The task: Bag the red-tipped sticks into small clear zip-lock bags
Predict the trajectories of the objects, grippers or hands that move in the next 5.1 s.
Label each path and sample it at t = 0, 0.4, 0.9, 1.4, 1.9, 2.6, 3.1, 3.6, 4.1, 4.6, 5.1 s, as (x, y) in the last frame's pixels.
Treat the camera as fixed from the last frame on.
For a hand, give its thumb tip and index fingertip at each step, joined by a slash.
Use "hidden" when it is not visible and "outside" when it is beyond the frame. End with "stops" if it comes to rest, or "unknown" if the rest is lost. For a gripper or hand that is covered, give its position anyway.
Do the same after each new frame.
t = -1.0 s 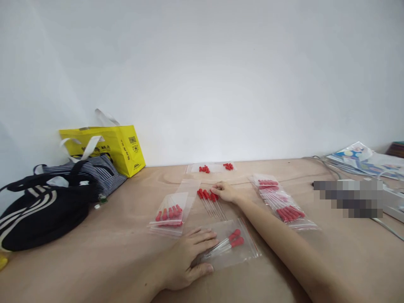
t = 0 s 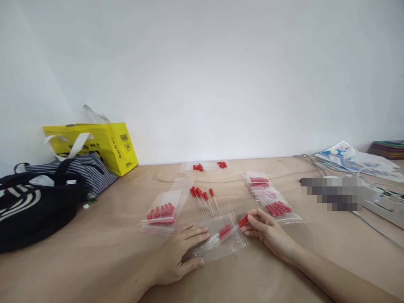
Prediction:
red-tipped dropper stick: (234, 228) (221, 243) (219, 242) (219, 242) (219, 242) (219, 242) hidden hidden hidden hidden hidden
red-tipped dropper stick: (214, 200) (214, 200) (214, 200) (215, 199) (251, 213) (239, 237) (231, 237) (223, 246) stops
red-tipped dropper stick: (208, 202) (208, 202) (208, 202) (208, 202) (208, 202) (208, 202) (208, 202) (208, 202) (208, 202) (208, 202) (216, 198)
right hand: (248, 217)/(249, 221) (233, 242)/(234, 241) (217, 194)/(219, 196) (213, 185)/(214, 188) (256, 192)/(256, 198) (251, 223)/(253, 224) (243, 235)/(241, 232) (235, 245)/(240, 242) (238, 231)/(238, 236) (203, 193)/(206, 194) (217, 181)/(217, 184)

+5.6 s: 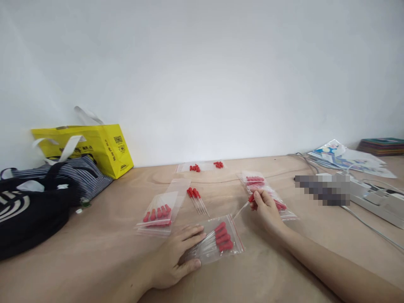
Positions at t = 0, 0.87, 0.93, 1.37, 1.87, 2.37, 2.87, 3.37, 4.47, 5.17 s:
clear zip-lock bag: (215, 240) (213, 239) (213, 239) (213, 240) (213, 239) (213, 239) (241, 256) (233, 202) (223, 196) (223, 196)
red-tipped dropper stick: (244, 207) (221, 223) (220, 224) (215, 232) (212, 230) (211, 229) hidden hidden hidden hidden
left hand: (198, 263)/(207, 236) (198, 264)/(206, 230) (198, 264)/(206, 230) (197, 265)/(206, 230) (196, 264)/(205, 229) (197, 264)/(206, 230) (218, 275)/(229, 243) (217, 226)/(222, 213) (211, 206)/(214, 210) (211, 206)/(213, 212)
right hand: (254, 192)/(252, 195) (230, 210)/(232, 219) (227, 213)/(230, 221) (227, 230)/(221, 227) (221, 224)/(226, 231) (222, 227)/(224, 230) (256, 232)/(252, 235) (248, 207)/(246, 206) (238, 203)/(238, 207) (236, 205)/(238, 208)

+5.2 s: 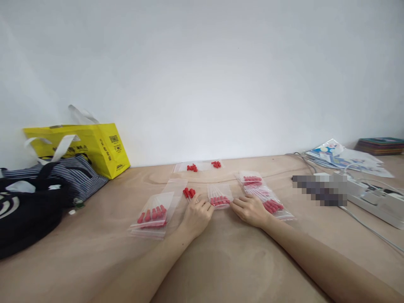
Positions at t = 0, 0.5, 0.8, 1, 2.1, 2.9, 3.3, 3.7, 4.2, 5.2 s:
clear zip-lock bag: (220, 196) (219, 196) (219, 197) (219, 196) (224, 198) (224, 199) (157, 194) (153, 201) stops
clear zip-lock bag: (175, 190) (175, 190) (175, 190) (175, 190) (175, 190) (175, 190) (175, 190) (175, 190) (171, 192) (187, 238)
left hand: (208, 207)/(210, 213) (210, 206)/(211, 212) (208, 205)/(212, 210) (212, 204)/(213, 210) (212, 204)/(214, 210) (222, 192)/(221, 190) (158, 187)/(158, 186) (157, 189)/(155, 188) (172, 178)/(171, 177) (187, 265)/(192, 232)
right hand: (233, 206)/(235, 209) (234, 205)/(233, 208) (235, 205)/(235, 209) (233, 206)/(233, 208) (241, 206)/(237, 210) (238, 209)/(235, 211) (235, 214)/(229, 209) (235, 215)/(229, 209) (232, 215)/(225, 217) (221, 221)/(217, 223)

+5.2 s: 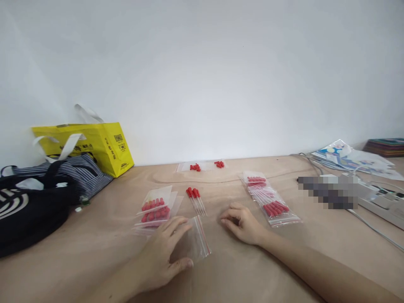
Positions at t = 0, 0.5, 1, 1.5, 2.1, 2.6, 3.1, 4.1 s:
clear zip-lock bag: (191, 239) (194, 245) (193, 241) (196, 246) stops
red-tipped dropper stick: (200, 201) (200, 201) (200, 201) (200, 201) (200, 202) (203, 205) (207, 195) (232, 217)
left hand: (190, 265)/(196, 232) (201, 271)/(204, 228) (193, 260)/(198, 228) (198, 266)/(203, 233) (198, 267)/(202, 233) (198, 266)/(203, 234) (198, 266)/(203, 233) (198, 264)/(201, 229)
right hand: (224, 222)/(220, 224) (226, 281)/(209, 259) unknown

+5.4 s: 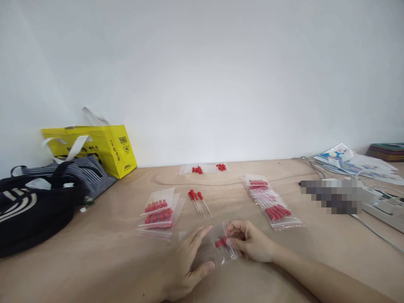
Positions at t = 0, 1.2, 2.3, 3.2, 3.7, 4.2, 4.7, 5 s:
red-tipped dropper stick: (204, 203) (217, 193) (215, 241) (208, 237) stops
red-tipped dropper stick: (199, 205) (199, 205) (199, 205) (198, 204) (222, 195) (239, 220) (223, 234) (216, 240)
left hand: (208, 264)/(210, 229) (193, 265)/(202, 239) (193, 269)/(201, 235) (194, 270)/(201, 237) (193, 268)/(201, 236) (193, 266)/(201, 233) unknown
right hand: (224, 243)/(225, 243) (218, 189)/(217, 181) (225, 232)/(222, 235) (188, 194)/(192, 194) (223, 177)/(225, 185) (248, 201)/(248, 209) (229, 232)/(227, 234) (225, 233)/(222, 239)

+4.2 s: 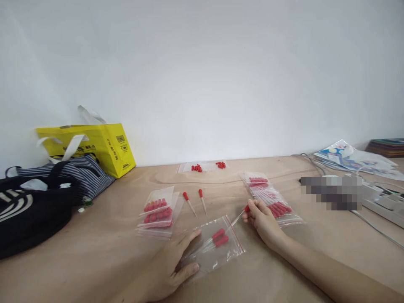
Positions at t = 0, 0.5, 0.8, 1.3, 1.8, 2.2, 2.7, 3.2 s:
red-tipped dropper stick: (239, 218) (223, 233) (216, 239) (210, 241) (210, 241) (210, 241) (210, 241) hidden
red-tipped dropper stick: (203, 200) (203, 200) (203, 200) (203, 200) (208, 200) (244, 216) (233, 230) (219, 244)
right hand: (248, 199)/(249, 207) (229, 231)/(227, 232) (225, 232)/(222, 238) (220, 202)/(220, 203) (202, 191)/(204, 191) (248, 193)/(251, 195) (244, 214)/(247, 217) (231, 241)/(231, 234)

